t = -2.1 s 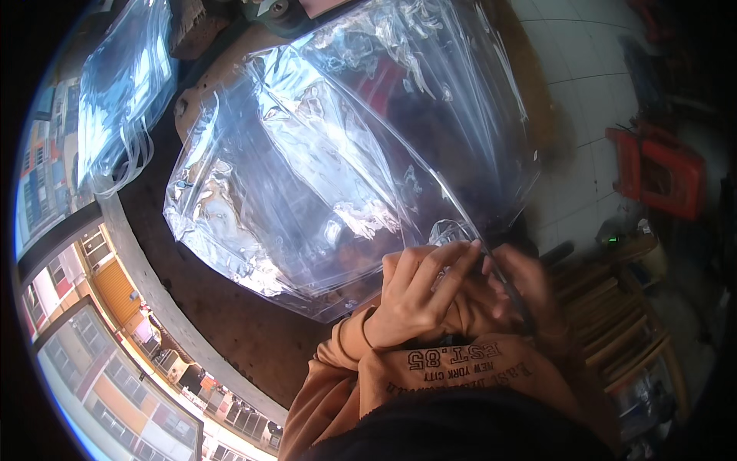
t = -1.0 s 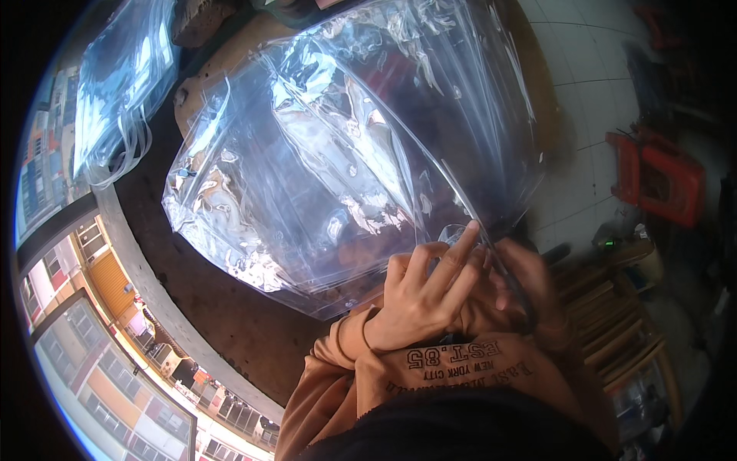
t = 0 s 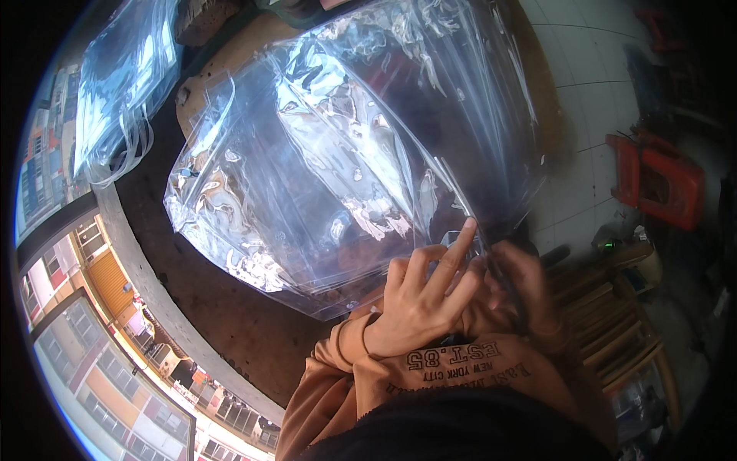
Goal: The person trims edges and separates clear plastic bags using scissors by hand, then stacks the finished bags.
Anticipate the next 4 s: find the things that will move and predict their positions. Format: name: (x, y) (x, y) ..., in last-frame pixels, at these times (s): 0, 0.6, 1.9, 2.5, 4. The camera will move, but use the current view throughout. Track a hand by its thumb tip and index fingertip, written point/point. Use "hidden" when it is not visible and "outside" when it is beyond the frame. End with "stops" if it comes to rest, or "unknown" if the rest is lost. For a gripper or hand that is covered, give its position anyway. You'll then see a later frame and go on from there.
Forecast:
black-handled scissors: (486, 244) (488, 249) (480, 143) stops
clear plastic bag: (328, 184) (330, 188) (312, 198) (356, 162) (384, 164)
left hand: (465, 285)/(468, 258) (463, 290)/(469, 267) (424, 338)/(422, 340) (412, 358)/(415, 354) (463, 328)/(478, 317)
right hand: (476, 307)/(483, 260) (479, 318)/(481, 261) (456, 279)/(457, 270) outside (507, 119)/(510, 97)

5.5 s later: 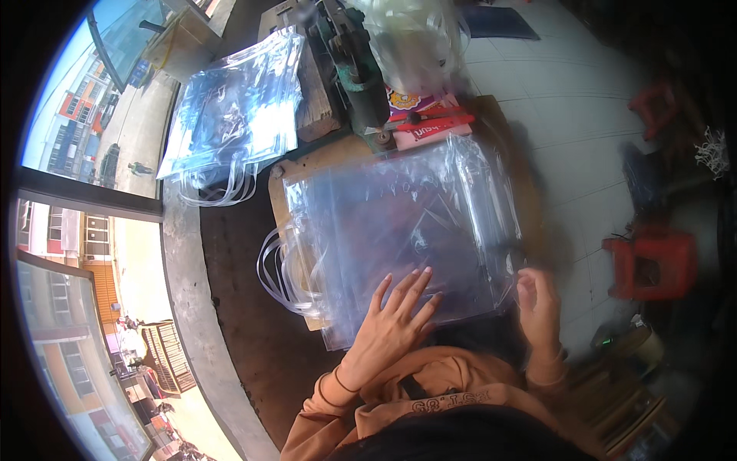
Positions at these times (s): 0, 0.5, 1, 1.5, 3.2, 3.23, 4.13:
black-handled scissors: hidden hidden (524, 262) (581, 236) (495, 247) stops
clear plastic bag: (236, 109) (236, 109) (236, 109) (225, 107) (387, 238) (387, 238) (414, 258)
left hand: (425, 328)/(433, 295) (401, 298)/(404, 254) (269, 152)/(258, 135) (182, 165)/(195, 154) (471, 341)/(467, 338) (472, 339)/(468, 337) (497, 370)/(493, 367)
right hand: (523, 284)/(522, 273) (514, 283)/(509, 265) (533, 277)/(540, 270) (590, 275)/(590, 267) (493, 313)/(498, 300) (493, 311)/(499, 297) (500, 276)/(494, 263)

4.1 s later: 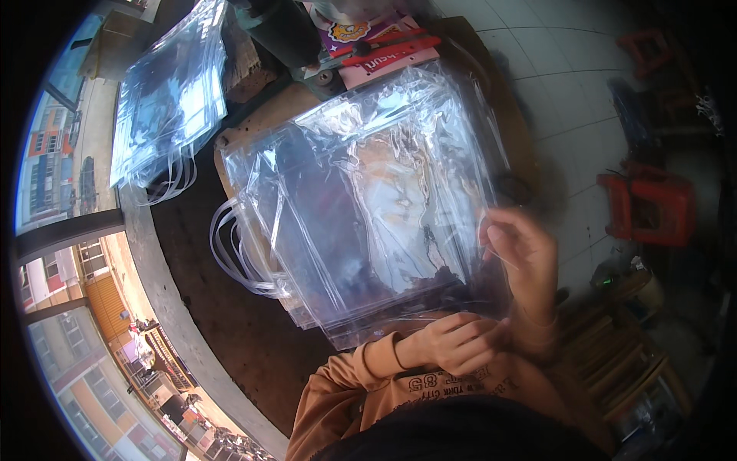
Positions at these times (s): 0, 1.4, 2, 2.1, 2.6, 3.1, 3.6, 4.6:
black-handled scissors: (484, 192) (484, 192) (484, 192) (484, 192) (484, 192) (486, 196) (527, 234) (503, 251)
clear plastic bag: (380, 219) (388, 237) (387, 235) stops
left hand: (495, 339)/(490, 336) (434, 231)/(428, 185) (422, 178)/(425, 173) (420, 178)/(424, 173) (459, 240)/(463, 228) (446, 211)/(452, 199) (450, 213)/(455, 204) (444, 186)/(437, 173)
right hand: (491, 231)/(482, 215) (486, 261)/(476, 251) (478, 235)/(482, 230) (477, 235)/(482, 231) (490, 201)/(493, 175) (496, 230)/(494, 189) (529, 268)/(532, 229) (497, 292)/(508, 262)

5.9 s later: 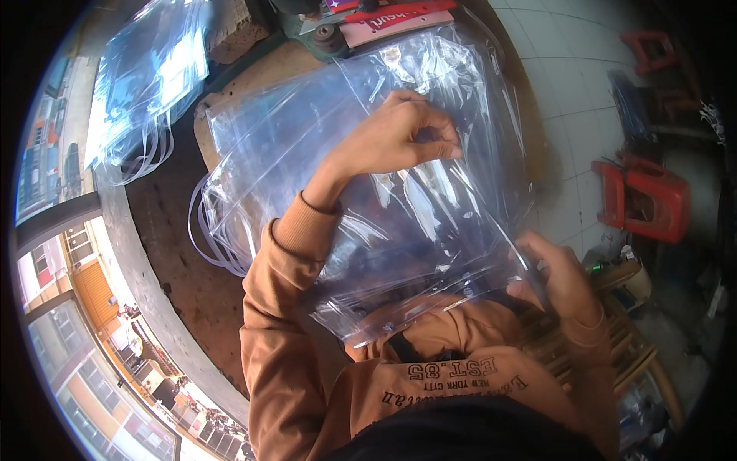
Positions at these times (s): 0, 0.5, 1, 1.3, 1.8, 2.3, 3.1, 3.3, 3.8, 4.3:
black-handled scissors: (510, 242) (504, 234) (503, 231) (505, 233) (505, 234) (507, 228) stops
left hand: (456, 158)/(448, 150) (456, 161)/(448, 154) (456, 137)/(451, 116) (457, 136)/(450, 115) (453, 137)/(447, 115) (453, 149)/(445, 141) (451, 146)/(441, 139) (452, 143)/(441, 138) (453, 131)/(447, 117) (450, 130)/(444, 123)
right hand: (502, 289)/(515, 256) (494, 279)/(503, 255) (492, 280)/(506, 256) (495, 285)/(510, 254) (492, 283)/(512, 251) (502, 276)/(510, 256) (487, 273)/(503, 245) (488, 273)/(506, 248) (491, 283)/(509, 247) (488, 279)/(513, 242)

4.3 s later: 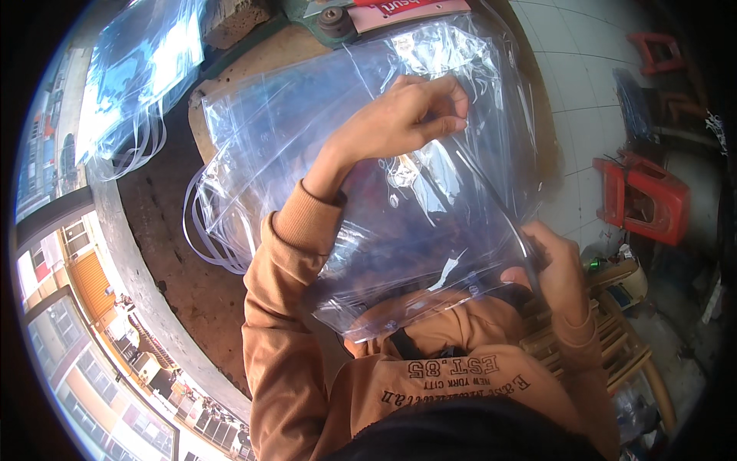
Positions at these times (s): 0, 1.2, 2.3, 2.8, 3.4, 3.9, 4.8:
black-handled scissors: (512, 225) (512, 223) (509, 221) (518, 220) (516, 75) (540, 88) (542, 100)
clear plastic bag: (389, 198) (388, 198) (389, 197) (390, 197) (408, 185) (419, 182) (380, 177)
left hand: (461, 124)/(455, 116) (464, 123)/(454, 115) (461, 122)/(455, 114) (461, 123)/(455, 115) (468, 183)/(466, 170) (454, 183)/(463, 174) (481, 230)/(443, 166)
right hand: (494, 279)/(520, 241) (507, 280)/(515, 247) (498, 271)/(511, 245) (508, 265)/(521, 227) (513, 109)/(528, 79) (526, 134)/(536, 109) (483, 195)/(490, 195)

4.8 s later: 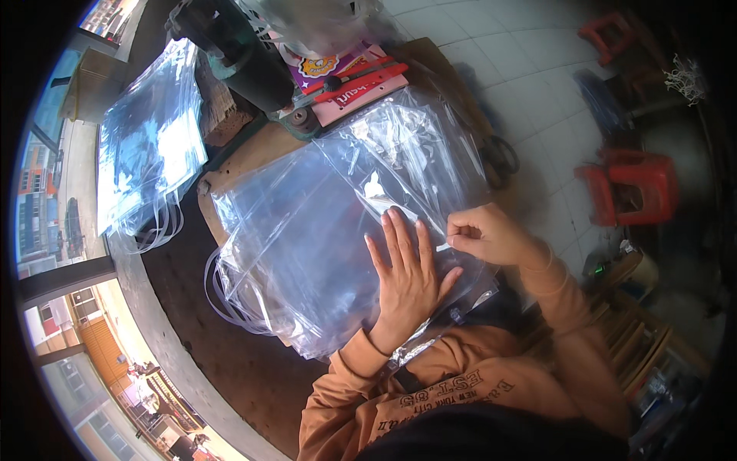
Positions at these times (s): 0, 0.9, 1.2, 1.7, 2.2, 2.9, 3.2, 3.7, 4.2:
clear plastic bag: (363, 242) (362, 227) (359, 234) (356, 234) (355, 234) (357, 246) (366, 241) (360, 252) (368, 251)
left hand: (459, 270)/(414, 223) (464, 268)/(439, 220) (455, 267)/(446, 227) (430, 263)/(446, 238) (432, 266)/(447, 243) (346, 330)/(333, 312) (323, 357)/(306, 346) (362, 367)/(346, 354) (368, 354)/(338, 329)

